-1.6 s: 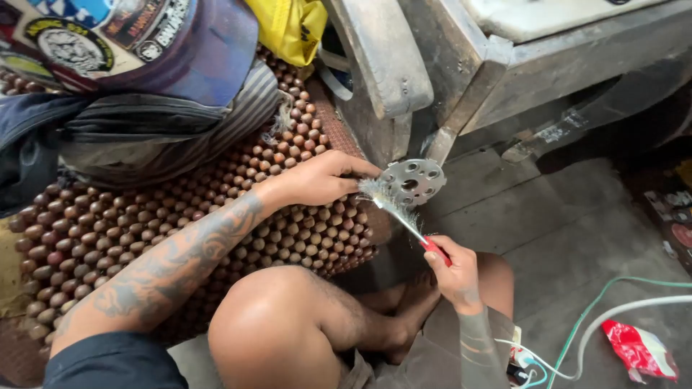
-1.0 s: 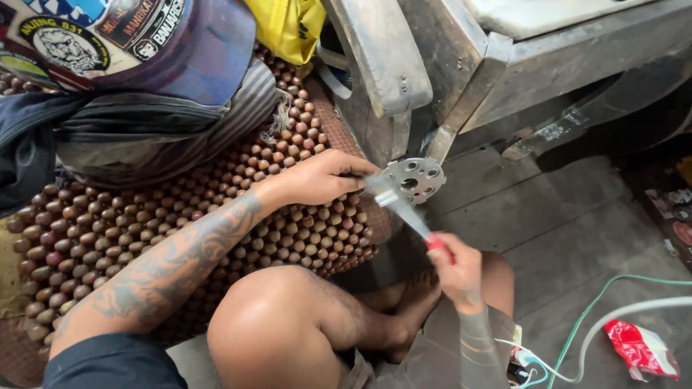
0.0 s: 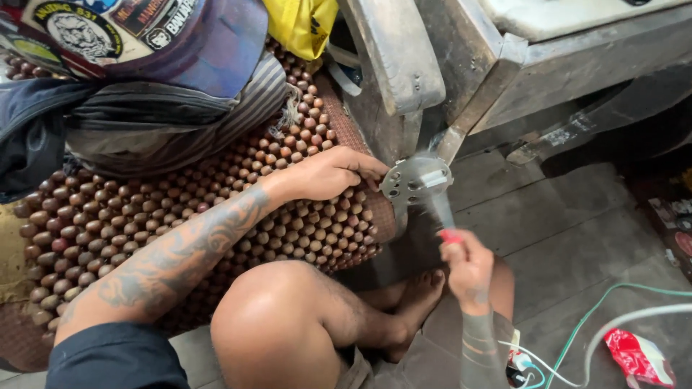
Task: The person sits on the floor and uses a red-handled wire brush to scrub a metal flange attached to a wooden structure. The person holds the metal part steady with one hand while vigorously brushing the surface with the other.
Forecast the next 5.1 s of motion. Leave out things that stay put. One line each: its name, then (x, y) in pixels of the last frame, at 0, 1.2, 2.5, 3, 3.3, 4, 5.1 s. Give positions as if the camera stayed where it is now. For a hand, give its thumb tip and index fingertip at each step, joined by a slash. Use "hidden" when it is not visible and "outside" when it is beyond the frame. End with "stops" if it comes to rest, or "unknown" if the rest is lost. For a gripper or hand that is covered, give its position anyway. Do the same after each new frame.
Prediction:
red-handled wire brush: (442, 207) (405, 225) (439, 215) (443, 211) (425, 219) (451, 204) (452, 206)
right hand: (447, 243)/(440, 243) (427, 255)/(425, 243) (449, 250)/(443, 245) (453, 249)/(445, 246) (442, 254)/(437, 246) (460, 243)/(456, 238) (460, 245)/(453, 242)

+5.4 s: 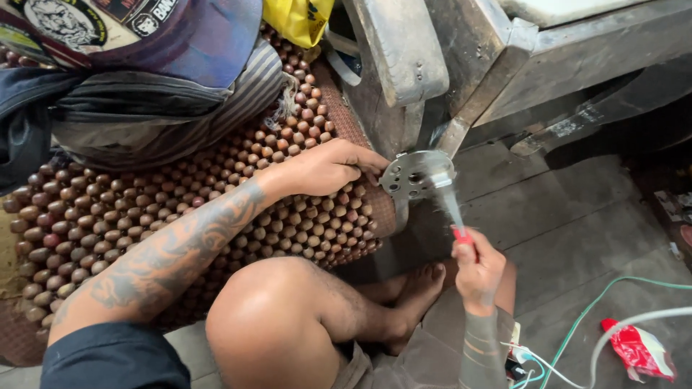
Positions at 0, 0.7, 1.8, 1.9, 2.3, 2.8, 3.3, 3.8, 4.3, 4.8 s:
red-handled wire brush: (450, 203) (411, 220) (422, 217) (436, 209) (425, 216) (460, 215) (463, 216) (458, 217) (455, 222) (449, 225)
right hand: (458, 239)/(454, 233) (435, 250)/(434, 242) (443, 249)/(440, 241) (454, 247)/(450, 240) (444, 252)/(440, 243) (469, 254)/(460, 252) (473, 254)/(464, 249) (472, 258)/(465, 247) (472, 262)/(466, 250) (469, 262)/(461, 255)

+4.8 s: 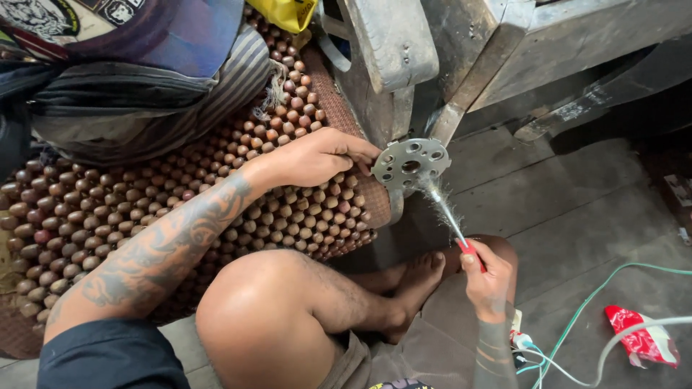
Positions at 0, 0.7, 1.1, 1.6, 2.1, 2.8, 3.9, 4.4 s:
red-handled wire brush: (447, 214) (420, 210) (456, 185) (441, 183) (439, 183) (415, 205) stops
left hand: (346, 160)/(383, 158) (350, 161)/(388, 158) (352, 145)/(381, 146) (346, 112)/(381, 146) stops
right hand: (468, 251)/(459, 244) (445, 242)/(447, 234) (464, 221)/(458, 214) (465, 217)/(467, 197) (472, 211)/(475, 191) (452, 228)/(452, 203) (448, 227)/(450, 209) (451, 228)/(452, 217)

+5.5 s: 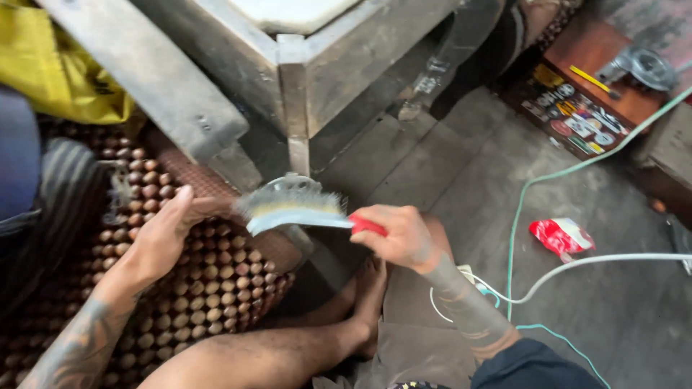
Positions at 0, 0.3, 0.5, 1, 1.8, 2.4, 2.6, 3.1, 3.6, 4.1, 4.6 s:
red-handled wire brush: (308, 215) (307, 235) (316, 212) (317, 207) (306, 215) (294, 240) (304, 215) (327, 202) (327, 206) (314, 222) (309, 234)
left hand: (187, 191)/(237, 204) (189, 186)/(244, 207) (187, 186)/(240, 205) (188, 188)/(241, 207) (183, 194)/(227, 202) (190, 185)/(246, 207) (185, 193)/(233, 202) (196, 189)/(250, 205) (193, 187)/(250, 203) (196, 187)/(248, 200) (189, 184)/(253, 204)
right hand: (351, 234)/(354, 222) (348, 249)/(351, 239) (357, 231)/(359, 222) (356, 226)/(358, 220) (348, 234)/(349, 221) (335, 253)/(338, 240) (343, 236)/(345, 222) (360, 226)/(357, 217) (357, 229)/(357, 215) (349, 238)/(348, 223) (346, 248)/(343, 229)

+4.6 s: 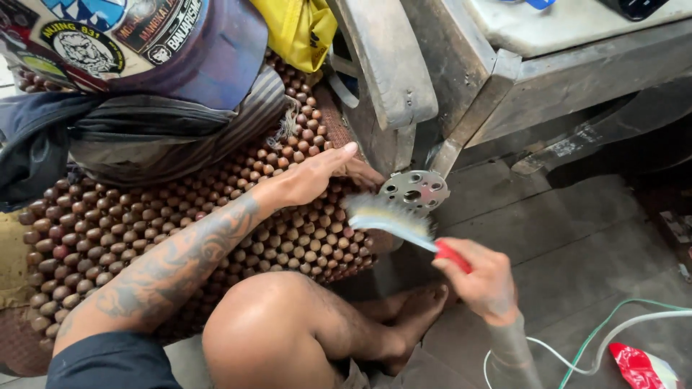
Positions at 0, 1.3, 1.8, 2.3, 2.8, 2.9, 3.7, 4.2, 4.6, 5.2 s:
red-handled wire brush: (407, 231) (406, 237) (404, 237) (417, 232) (419, 234) (421, 234) (425, 228) (415, 231) (406, 237) (407, 241)
right hand: (437, 261)/(439, 243) (433, 265)/(436, 251) (431, 264)/(437, 254) (444, 263)/(445, 255) (449, 265)/(447, 254) (451, 265)/(453, 252) (457, 257)/(456, 247) (444, 261)/(444, 248) (446, 261)/(444, 250) (434, 269)/(438, 257)

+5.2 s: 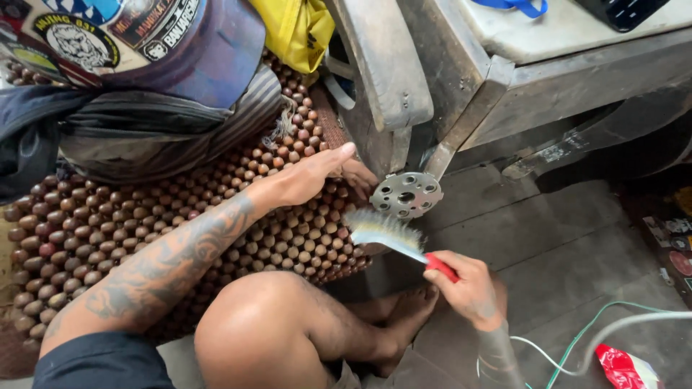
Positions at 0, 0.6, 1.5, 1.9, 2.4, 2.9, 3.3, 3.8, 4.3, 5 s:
red-handled wire brush: (400, 243) (431, 227) (428, 228) (417, 234) (393, 241) (398, 238) (433, 218) (448, 215) (456, 208) (415, 230)
right hand: (427, 271)/(430, 259) (454, 261)/(451, 250) (447, 263)/(440, 256) (442, 264)/(440, 253) (421, 267)/(424, 254) (432, 260)/(433, 248) (457, 250)/(456, 237) (464, 248)/(461, 239) (473, 246)/(464, 240) (443, 261)/(444, 249)

